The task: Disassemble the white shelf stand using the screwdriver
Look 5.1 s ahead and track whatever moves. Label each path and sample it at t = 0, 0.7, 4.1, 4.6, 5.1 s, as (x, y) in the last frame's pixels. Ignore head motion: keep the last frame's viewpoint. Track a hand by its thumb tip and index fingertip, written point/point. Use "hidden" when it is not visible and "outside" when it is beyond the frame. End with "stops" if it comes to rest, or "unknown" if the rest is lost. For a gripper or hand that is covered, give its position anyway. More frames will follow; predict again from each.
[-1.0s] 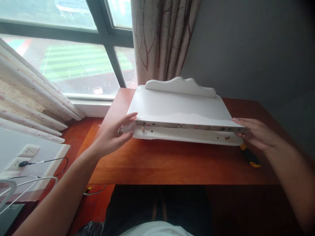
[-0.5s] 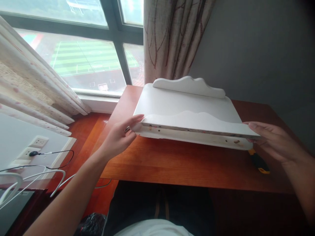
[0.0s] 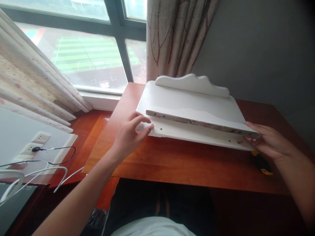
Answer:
white wavy-edged rail: (202, 119) (201, 122) (188, 120) (193, 126) (197, 127)
left hand: (152, 126)/(151, 122) (146, 114)/(148, 114) unknown
right hand: (243, 125)/(241, 124) (246, 126)/(242, 125) (250, 132)/(243, 127) (253, 141)/(249, 134) (252, 141)/(248, 134)

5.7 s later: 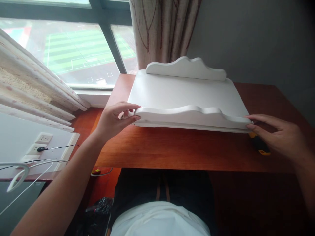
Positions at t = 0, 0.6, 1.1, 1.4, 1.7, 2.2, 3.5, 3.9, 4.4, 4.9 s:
white wavy-edged rail: (192, 117) (190, 116) (190, 116) (189, 117) (192, 115) (185, 115) hidden hidden hidden hidden
white base board with casters: (187, 96) (187, 96) (187, 96) (187, 96) (187, 96) (187, 96) (196, 59) (185, 94) (181, 103) (186, 104)
left hand: (139, 118)/(140, 108) (139, 118)/(139, 110) (139, 119)/(141, 112) (138, 118)/(140, 111) (141, 118)/(146, 106) (145, 126)/(144, 100) (117, 79)/(112, 79) (127, 82)/(127, 85) (132, 95)/(131, 97) (113, 105)/(115, 103)
right hand: (249, 125)/(246, 117) (248, 125)/(243, 117) (248, 125)/(242, 118) (247, 124)/(239, 117) (238, 128)/(238, 107) (219, 132)/(228, 110) (308, 81)/(302, 87) (261, 90)/(251, 94) (244, 98)/(237, 103) (257, 119)/(254, 117)

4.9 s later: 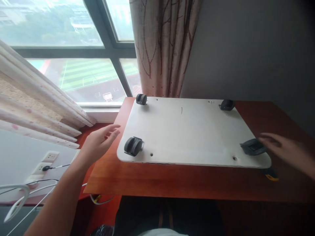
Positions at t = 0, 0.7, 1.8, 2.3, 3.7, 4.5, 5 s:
white base board with casters: (186, 127) (185, 127) (197, 122) stops
yellow and black screwdriver: (270, 174) (269, 159) (285, 148) (279, 143) (225, 208) (202, 184) (198, 179)
metal screw: hidden hidden hidden hidden (152, 193) (155, 183) (155, 183)
left hand: (120, 132)/(121, 128) (117, 141)/(122, 133) (130, 134)/(127, 127) (129, 142)/(130, 139) (148, 176)/(158, 167) (152, 171)/(157, 164) (149, 162)/(153, 157)
right hand: (259, 141)/(257, 137) (268, 154)/(265, 152) (275, 147)/(273, 140) (271, 145)/(268, 137) (228, 223)/(226, 200) (200, 191)/(198, 182) (196, 185)/(195, 177)

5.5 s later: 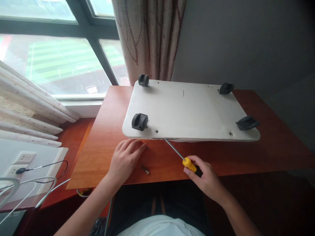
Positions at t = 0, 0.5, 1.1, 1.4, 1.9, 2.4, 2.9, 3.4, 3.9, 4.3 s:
yellow and black screwdriver: (187, 163) (193, 158) (172, 140) (171, 135) (195, 123) (198, 124) (218, 118) (185, 101) (174, 100) (157, 104)
metal screw: (146, 147) (131, 147) (142, 139) (147, 135) (157, 127) (158, 128) (157, 131) stops
left hand: (140, 151)/(145, 145) (129, 153)/(132, 147) (166, 152)/(171, 151) (167, 148)/(169, 143) (155, 125)/(157, 126) (156, 128)/(158, 130) (151, 129)/(153, 118) (132, 116)/(133, 108) (132, 117)/(134, 110) (131, 117)/(134, 111)
right hand: (186, 169)/(185, 162) (192, 167)/(191, 158) (170, 151)/(171, 142) (170, 143)/(170, 139) (202, 138)/(195, 123) (208, 137)/(203, 123) (244, 129)/(238, 112) (200, 88)/(205, 69) (184, 91)/(189, 66) (154, 110)/(163, 69)

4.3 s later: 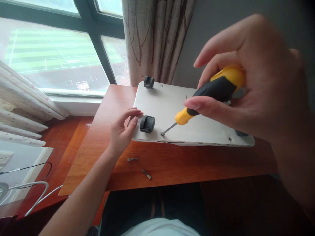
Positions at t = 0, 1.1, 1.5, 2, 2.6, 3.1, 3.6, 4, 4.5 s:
yellow and black screwdriver: (192, 109) (181, 103) (182, 106) (182, 107) (183, 108) (182, 109) (185, 107) (184, 108) (183, 112)
right hand: (197, 116)/(197, 76) (181, 105)/(186, 74) (177, 103)/(192, 75) (178, 113)/(189, 83) (184, 104)/(180, 73) (181, 104)/(186, 75) (184, 104)/(181, 81) (185, 101)/(181, 87) (195, 111)/(177, 87)

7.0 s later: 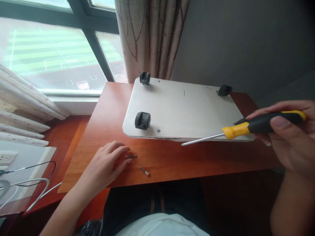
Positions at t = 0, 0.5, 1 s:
yellow and black screwdriver: hidden (245, 138) (259, 146)
metal screw: (131, 157) (146, 158) (190, 157)
left hand: (128, 157)/(129, 153) (140, 160)/(144, 157) (188, 160)/(192, 151)

